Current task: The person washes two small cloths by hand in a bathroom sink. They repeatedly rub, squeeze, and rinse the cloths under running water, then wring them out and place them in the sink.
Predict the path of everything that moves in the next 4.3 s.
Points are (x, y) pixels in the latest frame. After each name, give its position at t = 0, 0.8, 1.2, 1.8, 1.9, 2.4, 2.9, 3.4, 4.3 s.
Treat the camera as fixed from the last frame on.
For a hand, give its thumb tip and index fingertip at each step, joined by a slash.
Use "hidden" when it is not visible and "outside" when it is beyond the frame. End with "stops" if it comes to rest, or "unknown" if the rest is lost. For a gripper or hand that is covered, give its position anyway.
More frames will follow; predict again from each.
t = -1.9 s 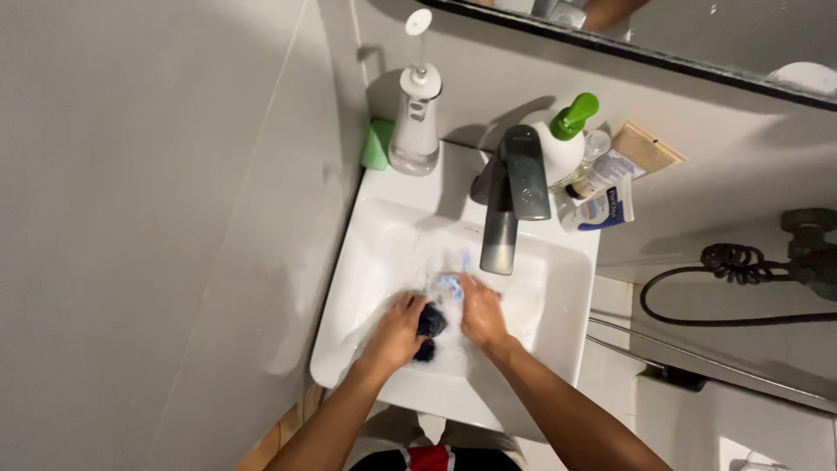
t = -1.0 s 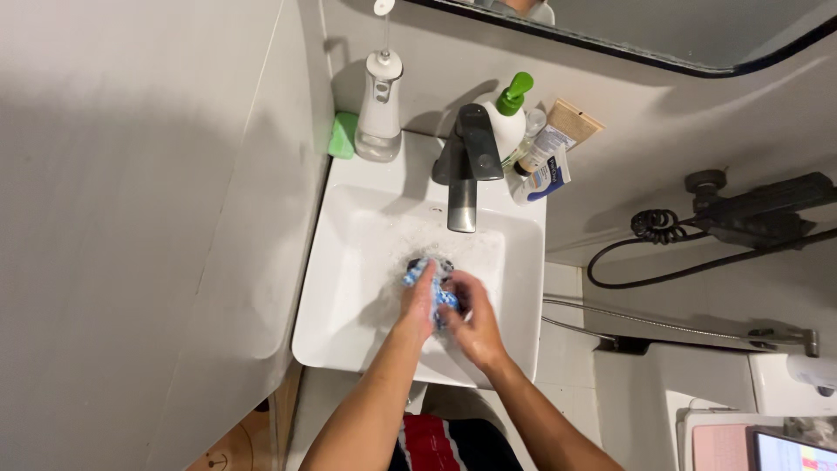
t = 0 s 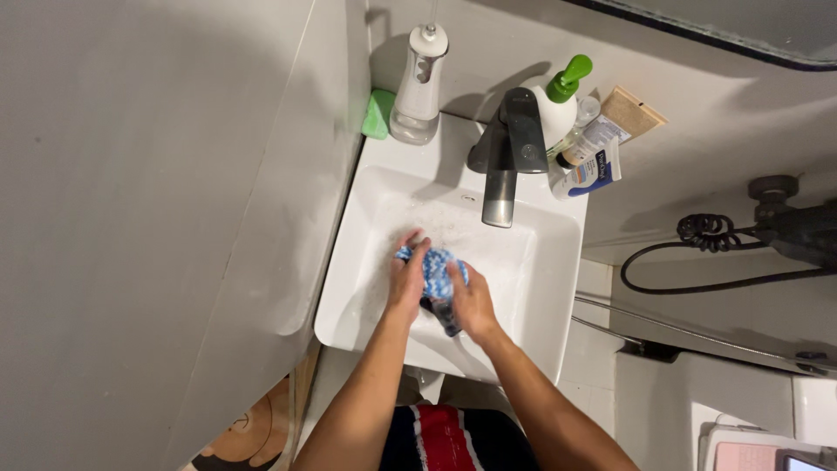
blue and white zigzag cloth: (435, 272) (388, 229) (381, 239) (396, 224) (395, 231) (398, 220) (401, 209) (445, 241) (371, 213)
dark navy cloth: (441, 311) (409, 238) (393, 229) (406, 218) (420, 231) (403, 207) (396, 225) (400, 245) (387, 215)
left hand: (427, 243)/(423, 233) (369, 266)/(370, 254) (349, 255)/(372, 251) (374, 251)/(373, 247) (376, 251)/(375, 251) (375, 261)/(378, 266) (376, 261)/(379, 266) (376, 264)/(380, 267) (362, 252)/(391, 257)
right hand: (451, 263)/(439, 270) (377, 232)/(390, 232) (384, 256)/(402, 218) (405, 235)/(422, 206) (396, 253)/(405, 220) (402, 226)/(418, 190) (402, 208)/(407, 198) (391, 228)/(386, 217) (396, 210)/(392, 208)

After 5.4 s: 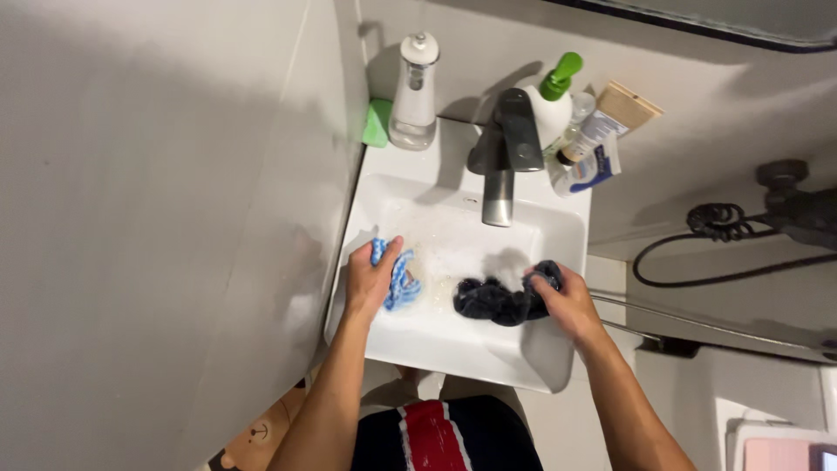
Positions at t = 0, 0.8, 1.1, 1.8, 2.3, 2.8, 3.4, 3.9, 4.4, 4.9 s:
blue and white zigzag cloth: (396, 276) (414, 252) stops
dark navy cloth: (506, 298) (503, 269) (483, 298) (475, 264) (451, 291) (467, 273) (432, 277) (478, 295) (518, 291) (511, 296)
left hand: (402, 240)/(396, 262) (472, 256)/(488, 259) (483, 271)/(475, 281) (451, 300)/(435, 291) (440, 275)/(440, 280) (391, 302)/(384, 305) (419, 303)/(412, 314) (469, 272)/(473, 292) (484, 279)/(492, 295) (454, 268)/(459, 273)
right hand: (535, 281)/(528, 277) (555, 252)/(554, 228) (508, 275)/(497, 287) (466, 297)/(482, 259) (465, 302)/(463, 273) (434, 290)/(434, 270) (434, 279)/(443, 278) (481, 278)/(484, 276) (516, 291)/(512, 261) (552, 264)/(555, 275)

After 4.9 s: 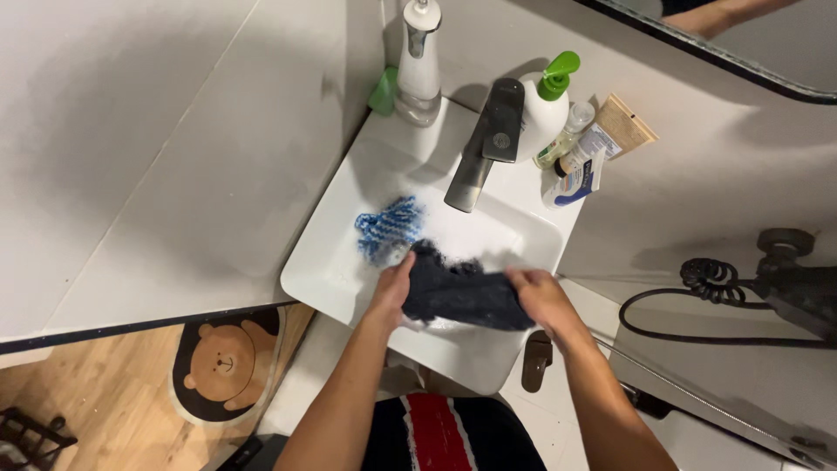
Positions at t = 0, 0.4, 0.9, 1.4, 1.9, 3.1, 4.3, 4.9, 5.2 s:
dark navy cloth: (464, 294) (443, 272) (431, 277) (437, 284) (434, 264) (433, 262) (445, 277) (442, 275) (428, 279)
left hand: (416, 255)/(423, 262) (429, 305)/(420, 267) (424, 289)/(405, 275) (420, 269)/(422, 264) (398, 266)/(400, 247) (431, 245)/(437, 251) (424, 251)/(435, 256) (422, 254)/(431, 255) (412, 237)/(427, 240)
right hand: (508, 270)/(512, 282) (447, 287)/(461, 256) (427, 285)/(437, 262) (448, 273)/(447, 280) (461, 268)/(464, 249) (449, 241)/(452, 245) (435, 246)/(435, 251) (427, 235)/(429, 241) (421, 248)/(423, 253)

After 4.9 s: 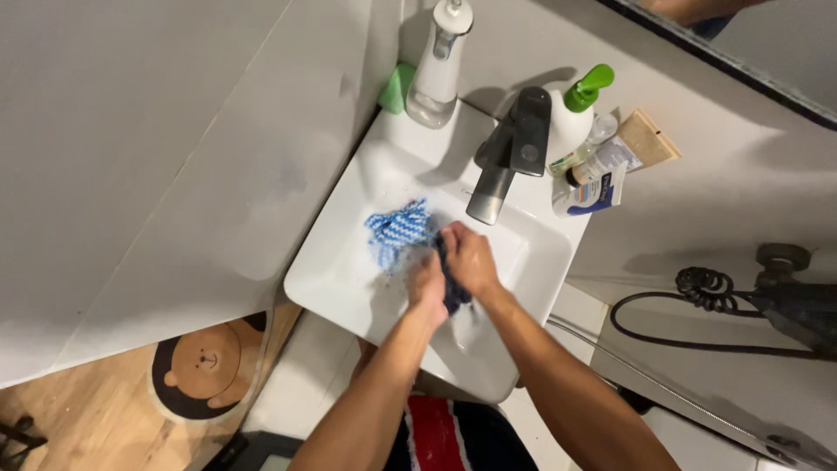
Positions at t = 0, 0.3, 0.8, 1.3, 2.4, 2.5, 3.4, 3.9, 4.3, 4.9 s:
dark navy cloth: (451, 275) (438, 280) (462, 279) (438, 275) (460, 265) (463, 262) (452, 311) (464, 279) (464, 270) (473, 264)
left hand: (428, 252)/(437, 253) (419, 235)/(434, 239) (436, 245)/(451, 248) (426, 290)/(420, 262) (427, 270)/(424, 252) (432, 267)/(425, 249) (435, 324)/(422, 316) (402, 231)/(435, 239) (424, 254)/(440, 244) (449, 243)/(463, 254)
right hand: (441, 235)/(442, 241) (436, 248)/(436, 253) (451, 226)/(451, 233) (466, 281)/(464, 260) (513, 260)/(506, 248) (510, 253)/(503, 248) (464, 303)/(477, 305) (525, 291)/(497, 284) (511, 262)/(486, 257) (470, 258)/(464, 270)

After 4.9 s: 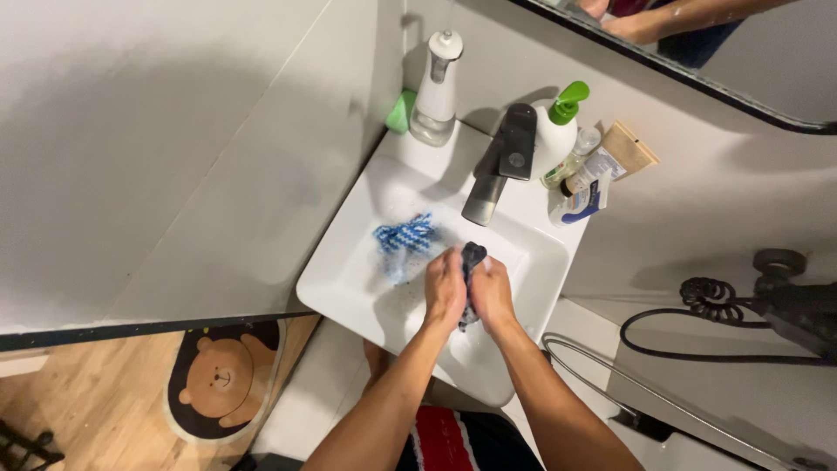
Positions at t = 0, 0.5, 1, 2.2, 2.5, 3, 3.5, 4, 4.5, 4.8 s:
dark navy cloth: (471, 268) (461, 267) (452, 269) (458, 285) (458, 284) (463, 285) (461, 285) (451, 283) (460, 276) (448, 280)
left hand: (447, 247)/(461, 259) (439, 252)/(448, 262) (436, 251)/(446, 266) (417, 323)/(407, 295) (424, 316)/(416, 301) (431, 274)/(435, 286) (436, 266)/(445, 274) (443, 266)/(447, 266) (437, 254)/(449, 258) (427, 255)/(442, 259)
right hand: (468, 262)/(463, 275) (458, 260)/(456, 277) (459, 254)/(455, 271) (503, 271)/(489, 280) (451, 322)/(477, 312) (495, 287)/(492, 287) (481, 281)/(463, 281) (461, 268)/(456, 276) (468, 257)/(460, 273) (453, 261)/(451, 273)

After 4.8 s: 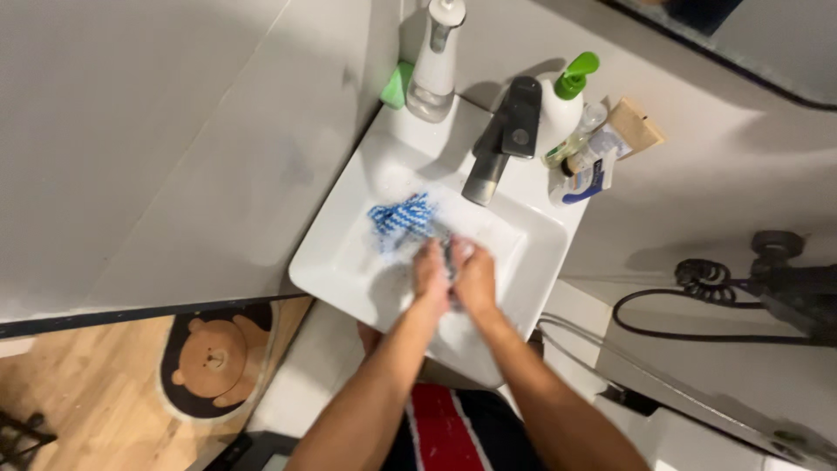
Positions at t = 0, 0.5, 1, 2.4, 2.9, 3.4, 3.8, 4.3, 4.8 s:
blue and white zigzag cloth: (402, 218) (402, 218) (402, 218) (402, 218) (403, 209) (375, 237) (385, 238) (412, 247) (419, 246)
dark navy cloth: (449, 266) (436, 276) (447, 272) (416, 245) (402, 223) (385, 240) (384, 281) (401, 283) (401, 283)
left hand: (427, 240)/(442, 244) (424, 238)/(441, 248) (437, 253)/(446, 259) (384, 256)/(375, 243) (388, 258)/(391, 227) (372, 242)/(355, 242) (382, 227)/(396, 240) (392, 214)/(406, 219) (388, 219)/(401, 228)
right hand: (456, 247)/(452, 258) (449, 260)/(450, 274) (453, 248)/(451, 263) (410, 269)/(424, 236) (408, 212)/(419, 198) (376, 219)/(386, 214) (386, 250)/(399, 229) (439, 242)/(429, 242) (446, 243)/(442, 242)

